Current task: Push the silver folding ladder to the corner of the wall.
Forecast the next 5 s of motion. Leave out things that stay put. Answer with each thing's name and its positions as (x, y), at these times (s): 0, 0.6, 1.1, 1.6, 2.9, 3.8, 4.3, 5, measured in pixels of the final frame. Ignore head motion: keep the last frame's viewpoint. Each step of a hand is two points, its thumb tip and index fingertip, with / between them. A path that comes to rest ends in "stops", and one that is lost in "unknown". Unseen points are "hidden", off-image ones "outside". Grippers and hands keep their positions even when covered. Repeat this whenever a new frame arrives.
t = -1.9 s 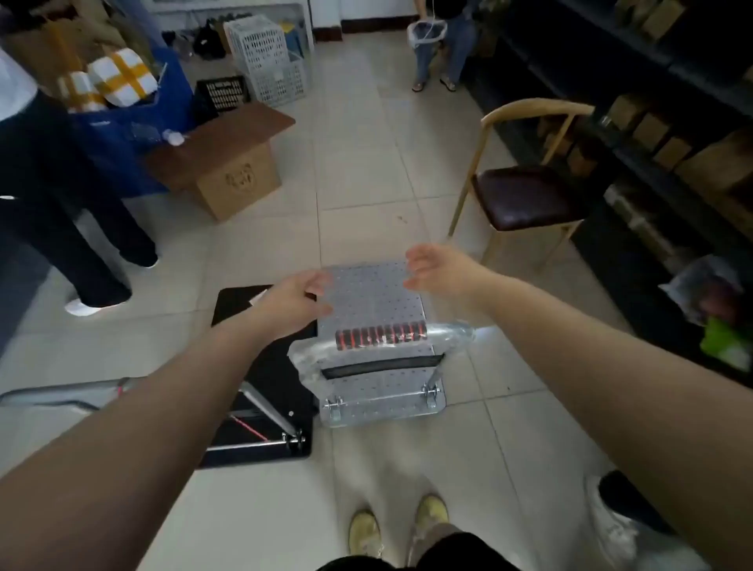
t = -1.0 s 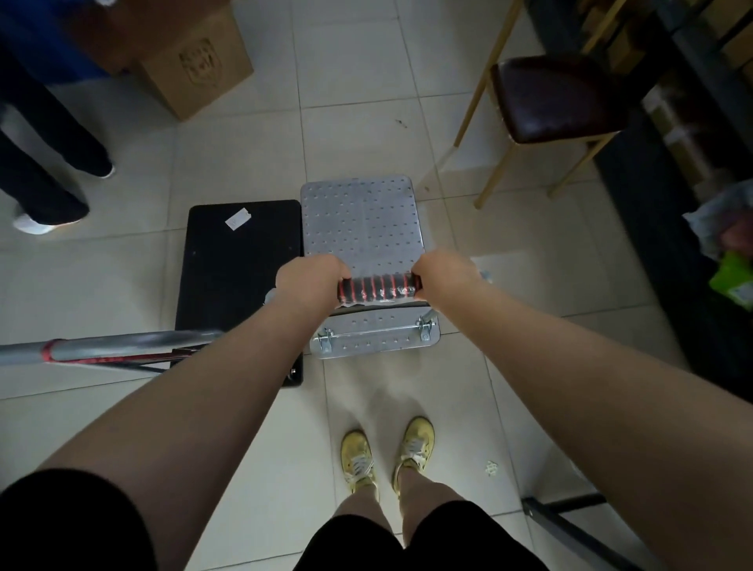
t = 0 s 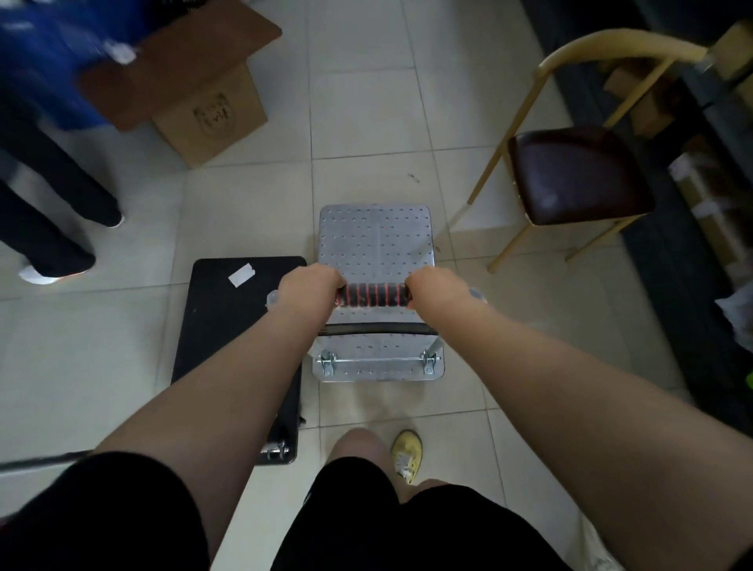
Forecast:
silver folding platform cart: (376, 292) (367, 166) (367, 62) outside outside outside outside outside
left hand: (323, 296)/(332, 297) (346, 170)/(353, 174) (337, 67)/(342, 71) outside outside outside outside outside
right hand: (419, 299)/(416, 296) (420, 174)/(418, 173) (399, 73)/(399, 77) outside outside outside outside outside

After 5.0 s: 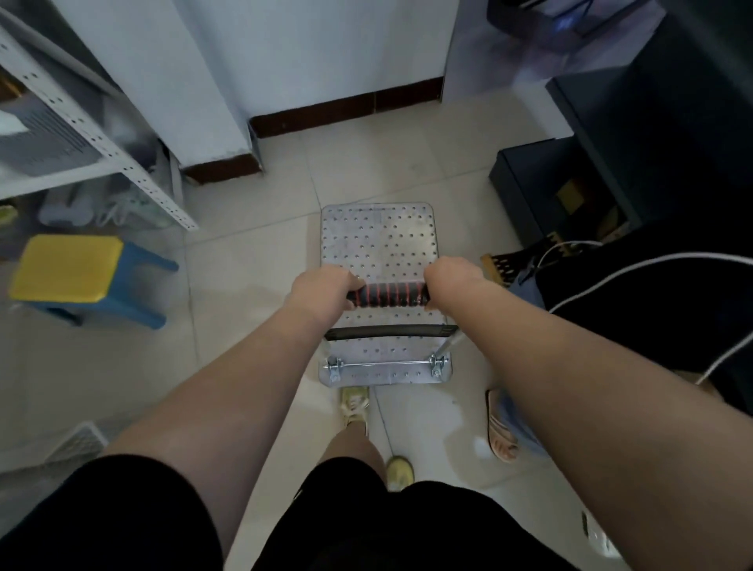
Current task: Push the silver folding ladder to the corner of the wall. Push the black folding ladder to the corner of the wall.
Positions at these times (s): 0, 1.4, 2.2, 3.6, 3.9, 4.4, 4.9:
silver folding platform cart: (382, 294) (408, 12) outside outside hidden hidden hidden
left hand: (347, 300)/(354, 289) (400, 25)/(405, 27) (407, 4)/(407, 10) (163, 29)/(123, 42) (131, 127)/(88, 160) (247, 326)/(229, 393) (477, 365)/(517, 437)
right hand: (434, 300)/(435, 290) (456, 22)/(454, 27) (455, 3)/(454, 4) outside (132, 58)/(84, 72) (154, 253)/(98, 306) (332, 356)/(312, 448)

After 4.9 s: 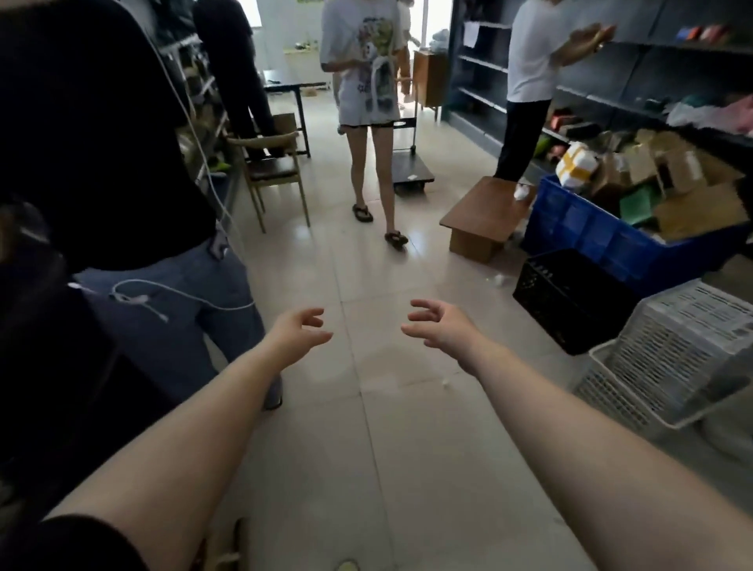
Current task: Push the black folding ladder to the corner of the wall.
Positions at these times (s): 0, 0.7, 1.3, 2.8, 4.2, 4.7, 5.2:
left hand: (331, 332)/(322, 310) (322, 245)/(315, 236) (322, 190)/(315, 187) (299, 114)/(295, 114) (326, 78)/(325, 77) (333, 68)/(332, 68) (345, 64)/(344, 64)
right hand: (402, 330)/(410, 306) (366, 241)/(373, 232) (356, 182)/(360, 179) (318, 113)/(324, 114) (343, 78)/(347, 78) (347, 69)/(351, 70) (358, 65)/(363, 66)

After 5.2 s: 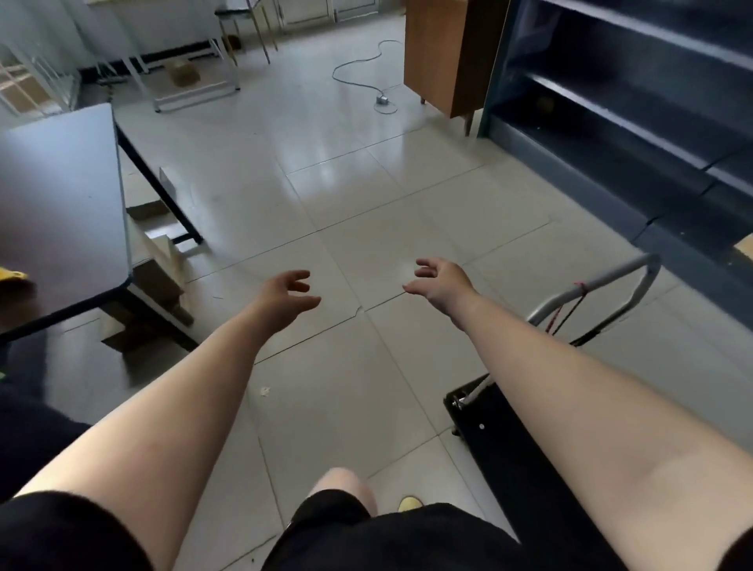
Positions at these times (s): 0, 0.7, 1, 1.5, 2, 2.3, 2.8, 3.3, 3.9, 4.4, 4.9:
black folding platform cart: (524, 453) (524, 453) (524, 453) (524, 453) (524, 453) (524, 453) (590, 279) (614, 290) (628, 334) (661, 434) outside
left hand: (318, 298)/(309, 273) (423, 163)/(432, 153) (507, 153)/(523, 146) (602, 141)/(626, 139) (616, 183)/(645, 193) (616, 216)/(646, 231) (614, 253)/(643, 275) (634, 263)/(630, 278) (661, 307)/(664, 322) (694, 403)/(693, 417) outside
right hand: (403, 287)/(414, 263) (473, 195)/(500, 193) (540, 184)/(571, 190) (616, 183)/(649, 201) (595, 214)/(616, 243) (577, 249)/(601, 280) (557, 281)/(580, 312) (561, 298)/(558, 305) (576, 337)/(571, 348) (594, 434)/(588, 450) outside

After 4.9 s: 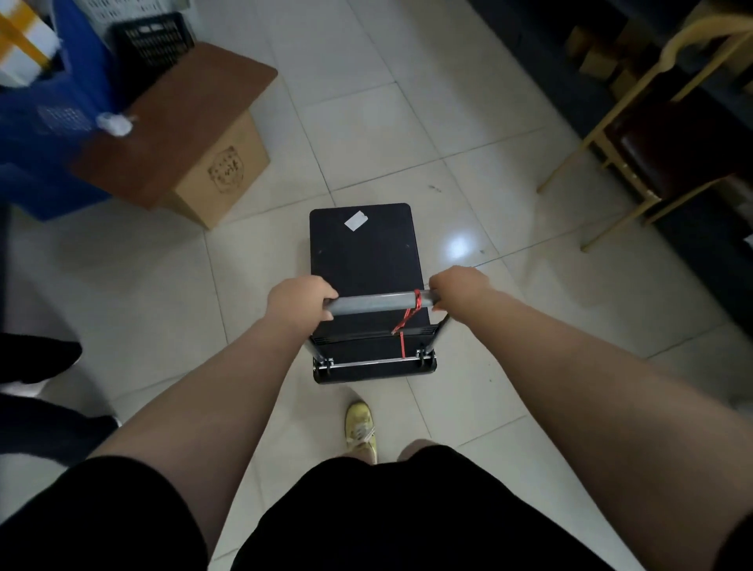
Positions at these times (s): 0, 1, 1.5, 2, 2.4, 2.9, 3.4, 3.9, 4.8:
black folding platform cart: (368, 294) (366, 181) (362, 130) (363, 85) (361, 52) (359, 21) outside outside outside
left hand: (326, 311)/(328, 300) (327, 84)/(328, 86) (321, 5)/(324, 11) outside outside outside outside outside outside
right hand: (436, 303)/(438, 295) (411, 90)/(412, 93) (394, 9)/(397, 15) outside outside outside outside outside outside

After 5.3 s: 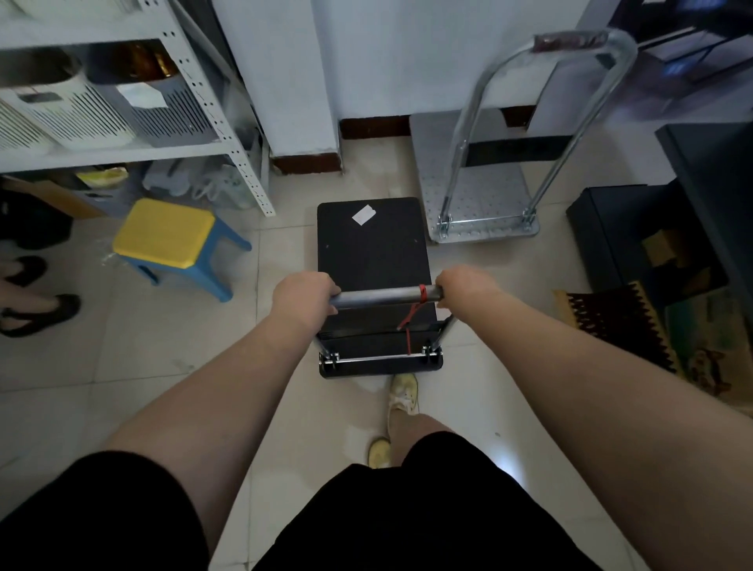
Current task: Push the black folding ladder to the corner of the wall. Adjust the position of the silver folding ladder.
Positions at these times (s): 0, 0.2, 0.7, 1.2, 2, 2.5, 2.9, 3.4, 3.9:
silver folding platform cart: (480, 165) (480, 165) (480, 165) (480, 165) (480, 165) (480, 165) (569, 49) (558, 55) (577, 54)
black folding platform cart: (376, 287) (375, 264) (371, 227) (369, 225) (379, 223) stops
left hand: (331, 306)/(332, 297) (331, 252)/(329, 247) (321, 172)/(323, 173) (320, 161)/(321, 161) outside outside (573, 21)/(558, 2) (536, 54)/(539, 53) (552, 68)/(555, 69)
right hand: (441, 305)/(443, 296) (435, 249)/(437, 243) (417, 172)/(419, 170) (414, 161)/(417, 161) outside outside (634, 22)/(630, 2) (604, 56)/(603, 57) (623, 71)/(616, 71)

